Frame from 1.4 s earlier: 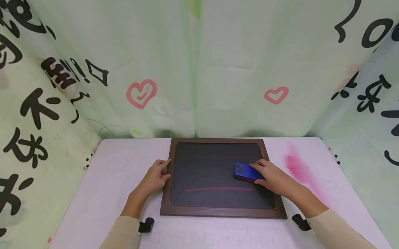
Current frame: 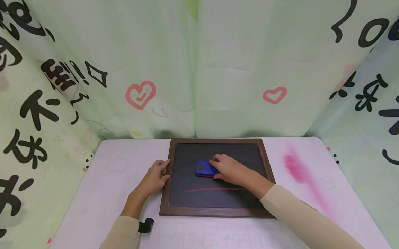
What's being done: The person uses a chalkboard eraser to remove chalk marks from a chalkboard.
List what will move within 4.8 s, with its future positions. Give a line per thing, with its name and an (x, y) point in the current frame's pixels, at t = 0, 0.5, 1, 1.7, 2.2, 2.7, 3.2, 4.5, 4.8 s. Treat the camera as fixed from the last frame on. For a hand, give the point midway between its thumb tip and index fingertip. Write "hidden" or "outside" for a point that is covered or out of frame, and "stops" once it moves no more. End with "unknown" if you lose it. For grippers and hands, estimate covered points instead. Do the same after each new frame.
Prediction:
blue chalkboard eraser: (209, 169) (189, 167) (184, 166) (186, 170) (204, 173) (224, 174) (240, 176) (245, 182) (242, 183)
right hand: (216, 168) (196, 167) (192, 166) (196, 169) (213, 171) (233, 173) (248, 174) (253, 181) (249, 182)

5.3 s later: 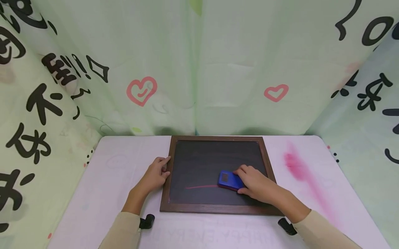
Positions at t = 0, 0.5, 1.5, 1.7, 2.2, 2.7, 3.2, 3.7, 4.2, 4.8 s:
blue chalkboard eraser: (232, 181) (215, 182) (182, 189) (182, 189) (203, 188) (227, 185) (246, 184) (251, 182) (228, 182) (193, 188)
right hand: (240, 180) (223, 181) (191, 188) (193, 188) (212, 186) (236, 183) (254, 183) (257, 182) (236, 181) (202, 186)

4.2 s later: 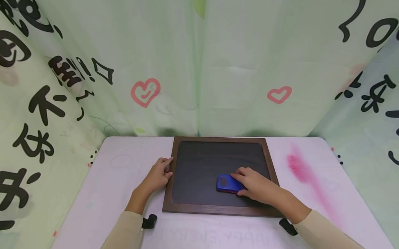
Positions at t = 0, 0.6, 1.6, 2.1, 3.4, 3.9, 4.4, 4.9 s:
blue chalkboard eraser: (231, 184) (196, 189) (191, 191) (216, 186) (255, 179) (254, 178) (265, 158) (287, 151)
right hand: (238, 183) (204, 188) (201, 189) (224, 185) (262, 178) (262, 177) (272, 160) (292, 154)

